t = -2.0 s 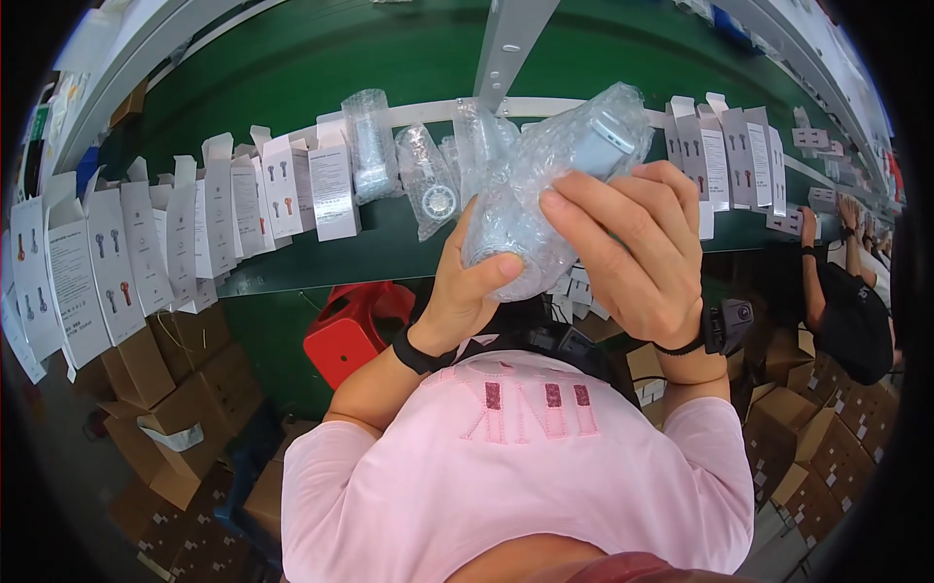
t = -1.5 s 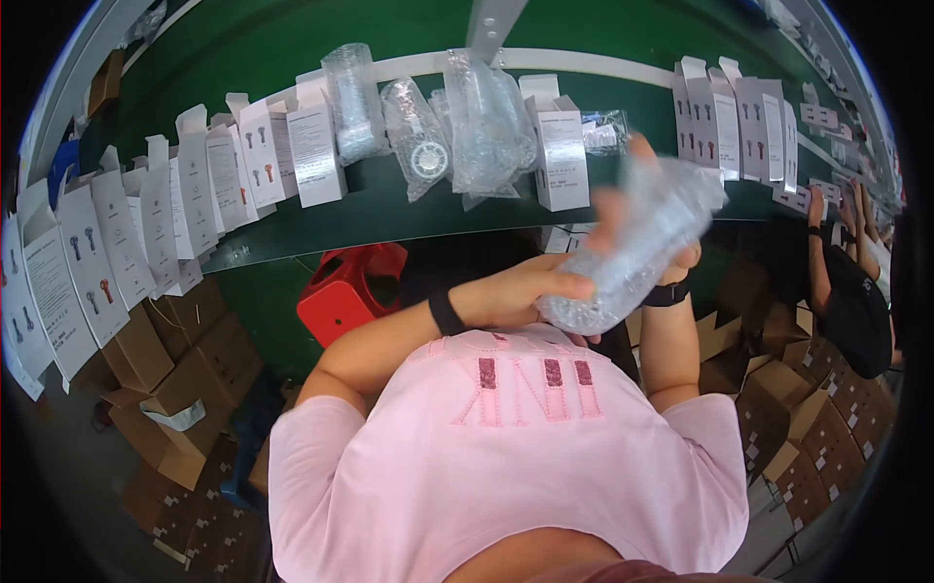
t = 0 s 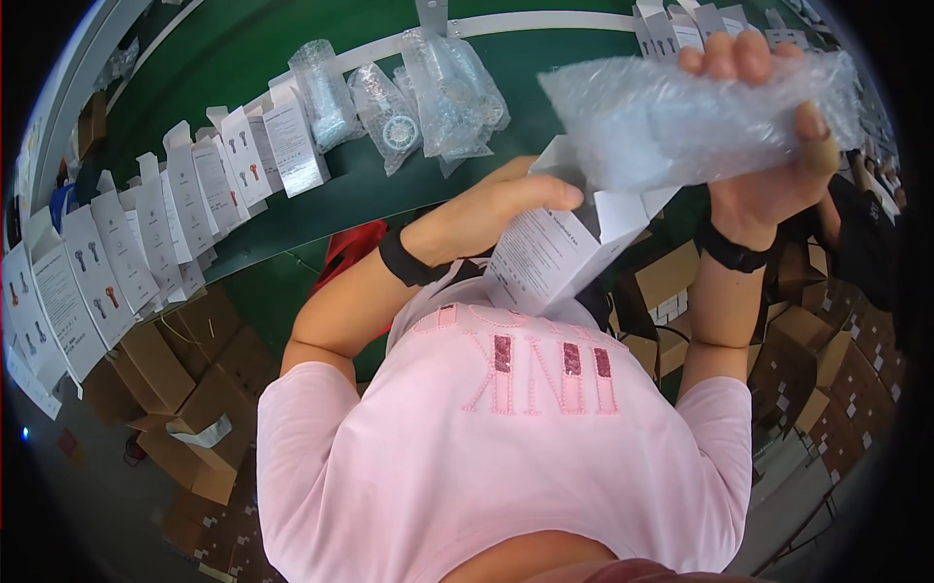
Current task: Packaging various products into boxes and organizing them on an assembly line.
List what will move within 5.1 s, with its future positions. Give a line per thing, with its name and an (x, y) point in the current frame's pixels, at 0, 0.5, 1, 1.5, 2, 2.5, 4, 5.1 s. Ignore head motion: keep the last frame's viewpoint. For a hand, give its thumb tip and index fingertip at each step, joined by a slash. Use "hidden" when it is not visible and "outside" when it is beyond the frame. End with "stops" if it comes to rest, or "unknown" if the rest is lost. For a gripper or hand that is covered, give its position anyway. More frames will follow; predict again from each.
bubble-wrapped light blue handheld fan: (693, 120) (711, 205) (696, 115) (552, 159) (396, 134) (558, 133) hidden hidden
white printed fan box: (562, 240) (541, 191) (541, 195) (520, 210) (399, 181) (515, 213) (509, 245) (521, 254)
clear accessory packet with blue cord: (574, 77) (574, 77) (574, 77) (574, 77) (580, 83) (652, 29) hidden hidden
left hand: (570, 185)/(594, 188) (516, 162)/(527, 112) (532, 168)/(529, 101) (504, 152)/(523, 120) (336, 133)/(370, 114) (479, 104)/(538, 119) (547, 223)/(550, 163) (557, 228)/(557, 152)
right hand: (825, 144)/(788, 63) (830, 296)/(824, 195) (811, 97)/(733, 22) (580, 176)/(557, 138) (563, 95)/(591, 79) (726, 57)/(698, 17) (599, 204)/(581, 159) (597, 219)/(584, 177)

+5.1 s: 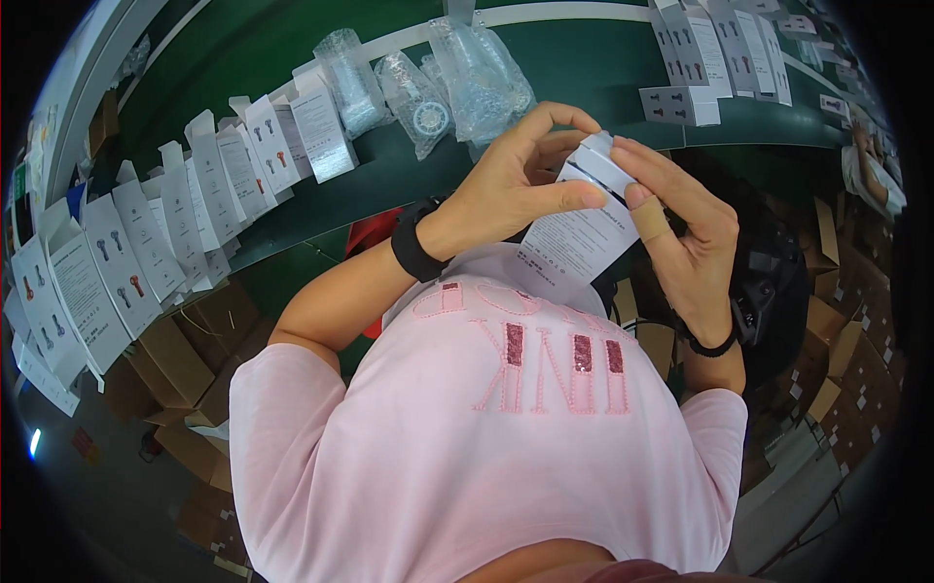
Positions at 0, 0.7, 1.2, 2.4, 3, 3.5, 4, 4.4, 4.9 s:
white printed fan box: (581, 222) (617, 136) (611, 66) stops
bubble-wrapped light blue handheld fan: (476, 77) (476, 77) (469, 69) (437, 157) (505, 133) (469, 156) (602, 180) (649, 174) (676, 61)
white printed fan box: (323, 130) (323, 130) (323, 130) (323, 130) (314, 115) (389, 128) (560, 118) (539, 154) (580, 197)
small clear accessory packet: hidden hidden hidden hidden hidden (359, 135) (481, 62) (541, 37) (541, 37)
left hand: (597, 205)/(594, 135) (567, 132)/(508, 75) (487, 101)/(449, 77) (464, 256)/(423, 160) (340, 119)/(288, 124) (403, 192)/(315, 147) (546, 55)/(570, 81) (545, 94)/(566, 106) (575, 143)/(585, 118)
right hand: (634, 196)/(622, 157) (640, 116)/(655, 68) (610, 53)/(635, 12) (482, 92)/(408, 26) (545, 31)/(528, 41) (465, 208)/(395, 104) (591, 78)/(571, 82) (649, 109)/(637, 112) unknown

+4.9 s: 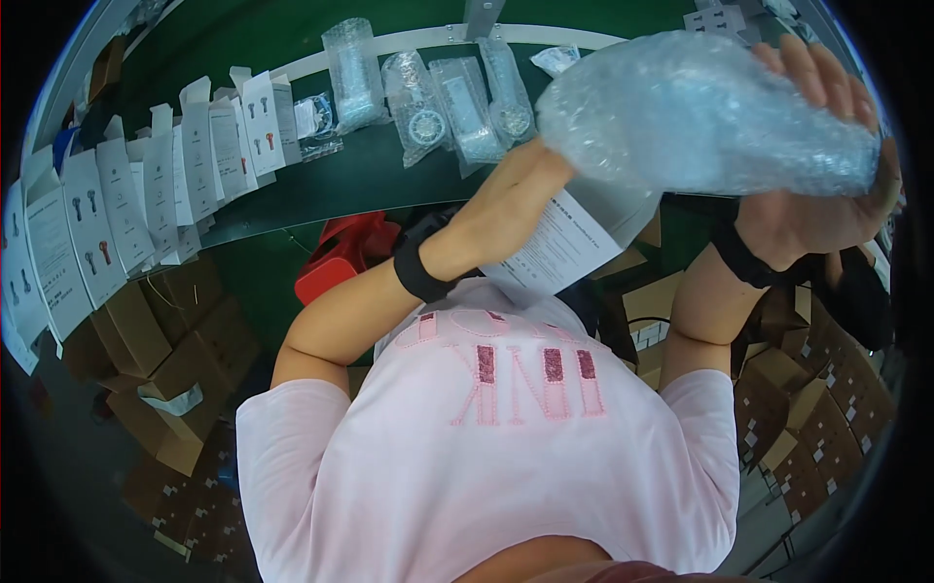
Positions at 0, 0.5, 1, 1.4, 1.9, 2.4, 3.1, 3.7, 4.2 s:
bubble-wrapped light blue handheld fan: (700, 120) (598, 179) (398, 151) (385, 122) (396, 132) (410, 145) hidden hidden hidden
white printed fan box: (569, 233) (537, 255) (397, 204) (392, 183) (478, 221) (410, 214) (458, 232) (557, 182) (603, 92)
small clear accessory packet: (556, 60) (556, 60) (556, 60) (546, 44) hidden hidden hidden hidden hidden
left hand: (576, 180)/(590, 154) (520, 155)/(558, 169) (336, 158)/(372, 135) (333, 126)/(364, 91) (455, 156)/(478, 115) (348, 144)/(372, 100) (454, 226)/(460, 138) (546, 212)/(561, 127) (590, 105)/(533, 94)

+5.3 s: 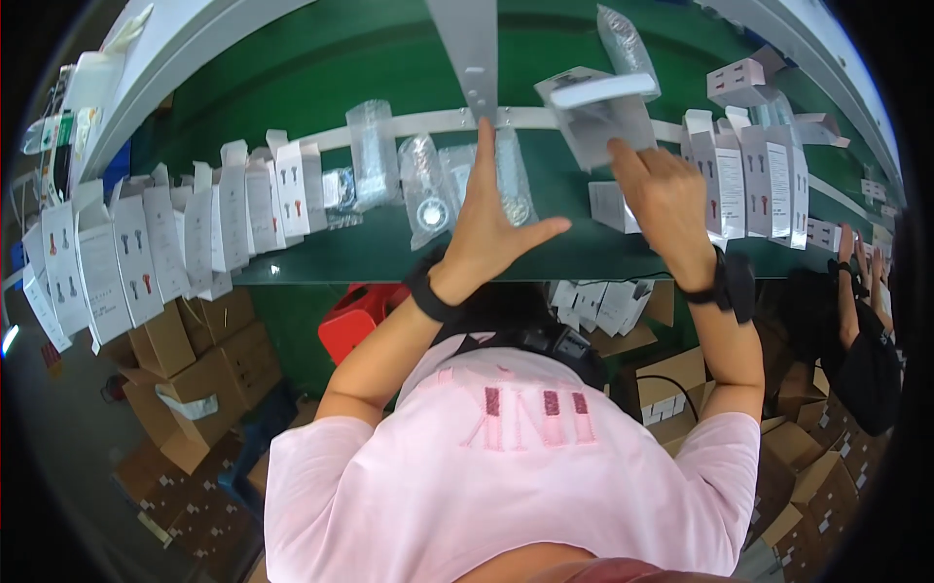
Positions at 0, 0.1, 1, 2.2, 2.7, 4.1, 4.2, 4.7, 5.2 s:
white printed fan box: (595, 114) (577, 147) (442, 282) (331, 206) (316, 213) (335, 223) stops
bubble-wrapped light blue handheld fan: (628, 47) (628, 47) (628, 47) (628, 47) (628, 47) (601, 90) (602, 144) (525, 229) (417, 226)
left hand: (563, 228)/(480, 123) (560, 217)/(474, 101) (453, 327)/(423, 256) (354, 234)/(322, 217) (357, 250)/(322, 230) (423, 262)/(386, 208) (472, 265)/(415, 167) (453, 303)/(441, 228) (339, 252)/(431, 234)
right hand: (621, 166)/(616, 148) (612, 207)/(600, 177) (459, 212)/(451, 243) (309, 160)/(314, 152) (319, 219)/(304, 212) (604, 91)/(614, 73) (644, 163)/(636, 118) (553, 290)/(564, 246) (389, 256)/(331, 225)

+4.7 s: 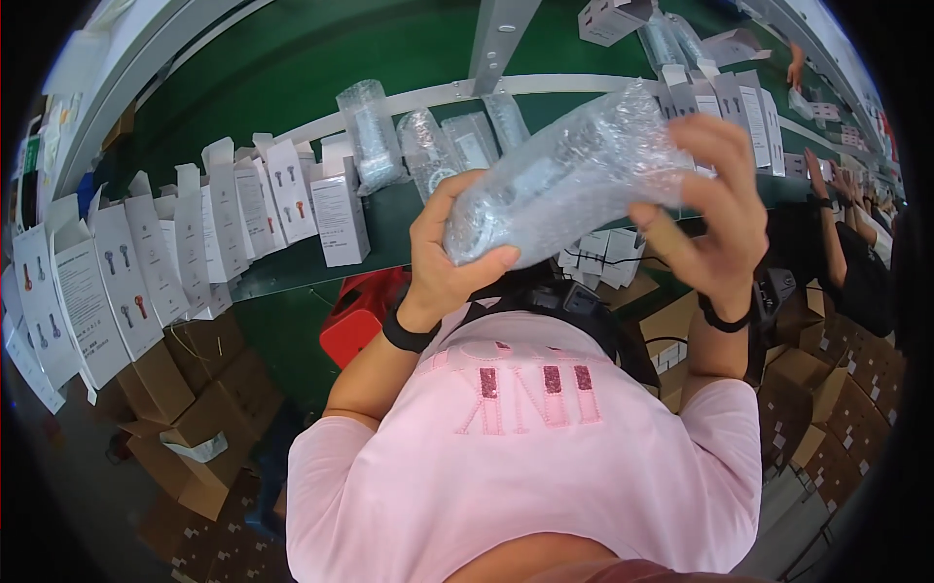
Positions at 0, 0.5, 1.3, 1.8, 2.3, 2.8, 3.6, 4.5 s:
bubble-wrapped light blue handheld fan: (562, 178) (478, 181) (367, 31) outside outside outside hidden hidden
white printed fan box: (613, 19) (613, 19) (613, 19) (613, 19) (586, 21) (558, 25) (493, 253) (455, 245)
left hand: (517, 254)/(493, 181) (385, 221)/(479, 190) (342, 253)/(356, 213) (386, 249)/(388, 220) (409, 244)/(406, 210) (544, 263)/(529, 208) (486, 317)/(449, 248) (445, 261)/(440, 209)
right hand: (636, 211)/(655, 163) (482, 196)/(443, 154) (368, 48)/(375, 40) outside (472, 231)/(478, 213) (583, 33)/(584, 33) (544, 250)/(516, 239) (582, 194)/(566, 197)

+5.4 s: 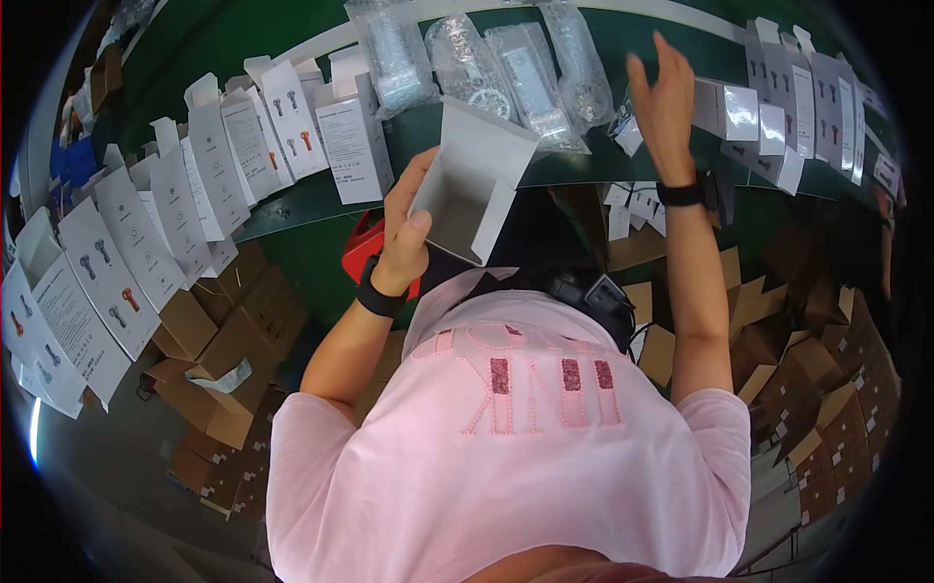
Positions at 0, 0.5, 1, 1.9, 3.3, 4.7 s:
white printed fan box: (467, 189) (470, 203) (437, 266) (375, 255) (323, 277) (312, 203)
bubble-wrapped light blue handheld fan: (579, 66) (637, 81) (612, 204) (215, 253) outside outside
bubble-wrapped light blue handheld fan: outside outside outside outside outside (352, 22)
left hand: (427, 213)/(452, 151) (404, 209)/(485, 144) (337, 295)/(470, 162) (262, 196)/(408, 107) (276, 267)/(311, 222) (260, 161)/(300, 116)
right hand: (630, 55)/(661, 31) (632, 96)/(675, 32) (634, 230)/(767, 234) (292, 202)/(202, 41) outside (231, 49)/(172, 34)

